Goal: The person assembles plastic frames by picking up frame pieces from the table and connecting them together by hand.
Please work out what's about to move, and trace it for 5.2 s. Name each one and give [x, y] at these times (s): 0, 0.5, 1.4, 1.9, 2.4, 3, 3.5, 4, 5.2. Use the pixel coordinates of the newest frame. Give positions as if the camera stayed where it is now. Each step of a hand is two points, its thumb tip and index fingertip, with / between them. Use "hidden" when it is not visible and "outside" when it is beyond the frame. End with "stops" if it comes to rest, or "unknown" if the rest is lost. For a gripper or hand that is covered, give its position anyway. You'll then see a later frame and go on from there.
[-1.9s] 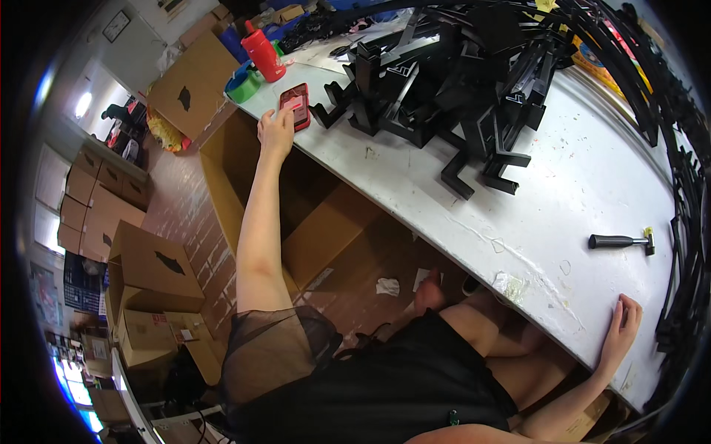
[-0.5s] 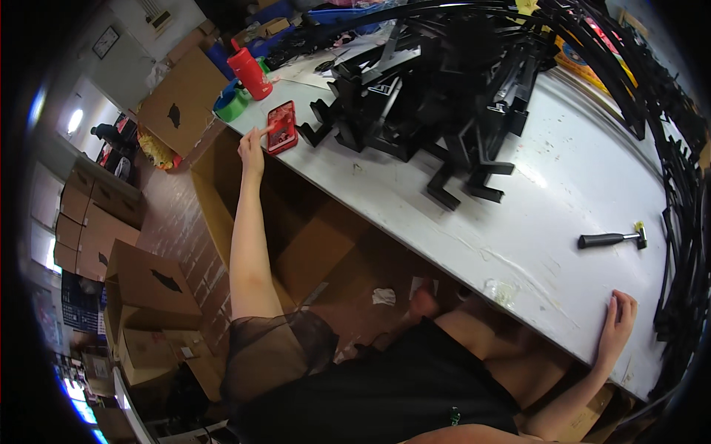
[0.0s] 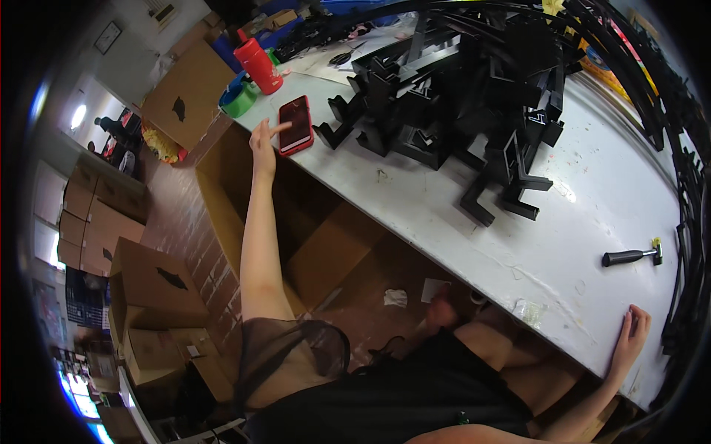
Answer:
black frame bar with corner ends: hidden hidden hidden hidden hidden hidden outside [425, 4] outside
left hand: [264, 122]/[281, 123] [249, 152]/[250, 138] [524, 265]/[537, 248] [523, 263]/[533, 253] [523, 266]/[535, 257] outside [321, 10]/[320, 13] [323, 34]/[305, 27] [383, 14]/[369, 28]
right hand: [631, 318]/[633, 311] [630, 318]/[633, 310] [649, 330]/[654, 324] unknown

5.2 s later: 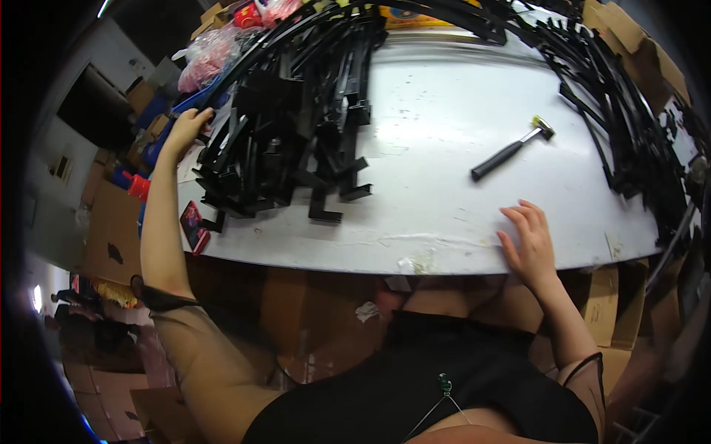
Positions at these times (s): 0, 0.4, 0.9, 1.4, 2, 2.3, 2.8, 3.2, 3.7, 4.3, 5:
black frame bar with corner ends: [256, 47] [271, 33] [408, 162] [398, 165] [402, 160] [396, 159] [399, 153] [401, 156] [406, 157] [392, 192] [403, 237]
straight black frame strip: hidden hidden hidden hidden hidden hidden [647, 186] [648, 209] [640, 231] [649, 265] [497, 319]
left hand: [210, 107]/[208, 122] [231, 145]/[251, 143] [375, 276]/[383, 277] [390, 278]/[384, 266] [393, 275]/[389, 263] [384, 274]/[381, 265] [388, 274]/[382, 264] [389, 275]/[381, 261] [389, 270]/[384, 259] [381, 275]/[379, 270] [406, 275]/[406, 281]
right hand: [504, 233]/[508, 211] [516, 248]/[516, 232] [659, 223]/[668, 219] [655, 186]/[665, 175] [659, 177]/[669, 153] [665, 192]/[680, 172] [638, 195]/[647, 200] [641, 266]/[649, 263] [631, 286]/[645, 274] [642, 272]/[645, 259] [509, 332]/[506, 310]

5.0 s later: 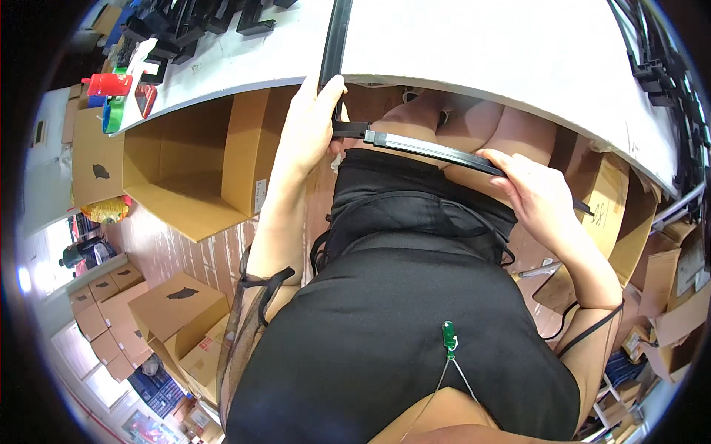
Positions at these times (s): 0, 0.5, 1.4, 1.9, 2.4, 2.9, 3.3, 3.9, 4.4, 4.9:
black frame bar with corner ends: [337, 33] [337, 37] [335, 57] [343, 30] [348, 22] [347, 26] outside hidden outside outside
straight black frame strip: [472, 160] [472, 162] [480, 157] [477, 162] [499, 165] [496, 171] [505, 163] [470, 5] [458, 20] [443, 32]
left hand: [340, 80]/[345, 91] [341, 87]/[348, 96] [336, 78]/[341, 88] [340, 86]/[345, 97] [343, 86]/[350, 100] [346, 84]/[353, 99] [345, 71]/[346, 80] [212, 52]/[235, 52] [227, 71]/[246, 69] [226, 79]/[242, 78]
right hand: [488, 183]/[486, 150] [486, 184]/[485, 151] [485, 172]/[487, 145] [486, 179]/[485, 153] [502, 180]/[506, 155] [500, 191]/[506, 163] [503, 181]/[508, 153] [634, 66]/[663, 58] unknown

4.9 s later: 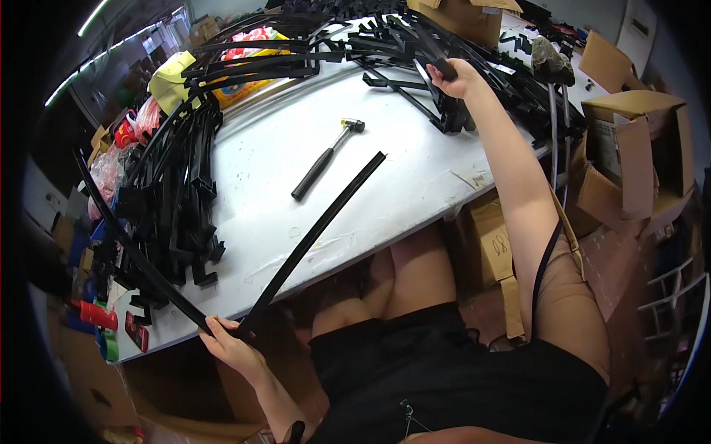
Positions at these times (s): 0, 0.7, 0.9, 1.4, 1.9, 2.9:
black frame bar with corner ends: [128, 246] [133, 250] [122, 255] [122, 245] [122, 250] [107, 265]
straight black frame strip: [311, 235] [317, 242] [321, 238] [337, 256] [333, 252] [339, 257]
black frame bar with corner ends: [428, 39] [432, 35] [441, 59] [441, 120] [436, 120] [435, 123]
left hand: [205, 319]/[215, 316] [205, 323]/[217, 322] [195, 328]/[207, 327] [194, 331]/[204, 331] [193, 332]/[204, 333] [187, 338]/[193, 333]
right hand: [443, 63]/[437, 66] [443, 60]/[435, 61] [443, 79]/[431, 77] [439, 137]/[425, 125] [436, 137]/[421, 125] [434, 143]/[420, 132]

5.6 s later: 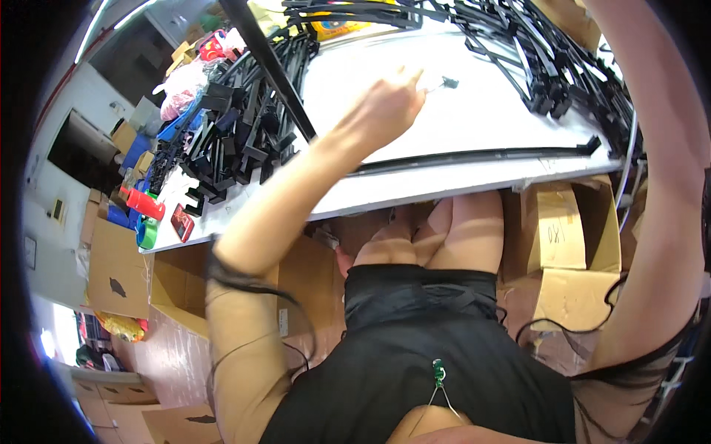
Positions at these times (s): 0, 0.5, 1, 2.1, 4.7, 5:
small mallet with black handle: [431, 88] [428, 118] [44, 150] hidden [294, 192] [294, 192]
black frame bar with corner ends: hidden [478, 167] [463, 162] [477, 160] hidden [234, 119]
straight black frame strip: hidden [265, 67] [274, 83] [260, 70] hidden hidden
left hand: [423, 103]/[416, 86] [420, 142]/[411, 137] [61, 197]/[62, 163] unknown

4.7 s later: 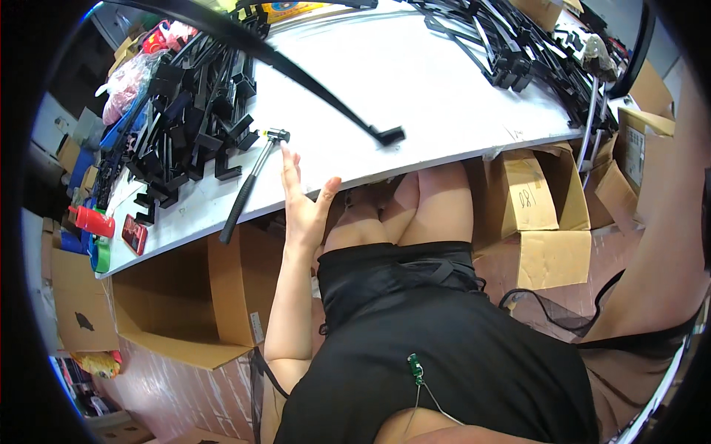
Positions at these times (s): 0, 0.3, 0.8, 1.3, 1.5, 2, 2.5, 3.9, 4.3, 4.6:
black frame bar with corner ends: hidden [185, 98] [261, 122] [279, 106] [287, 104] [286, 112] [285, 115] [282, 124] [300, 203] [302, 213]
straight black frame strip: hidden hidden [340, 14] [359, 17] [365, 17] [360, 18] [360, 16] [359, 24] hidden hidden
black frame bar with corner ends: hidden [547, 49] [471, 90] [476, 84] [480, 84] [477, 86] [477, 86] [474, 92] [485, 126] [496, 142]
straight black frame strip: hidden hidden hidden hidden hidden hidden [566, 93] [590, 122] stops
left hand: [331, 178]/[282, 149] [288, 202]/[286, 185] [271, 210]/[283, 221] [296, 188]/[282, 175] [297, 182]/[292, 165] [300, 195]/[288, 178] [292, 201]/[281, 187] [291, 204]/[283, 189] [298, 191]/[306, 198] [299, 193]/[305, 199]

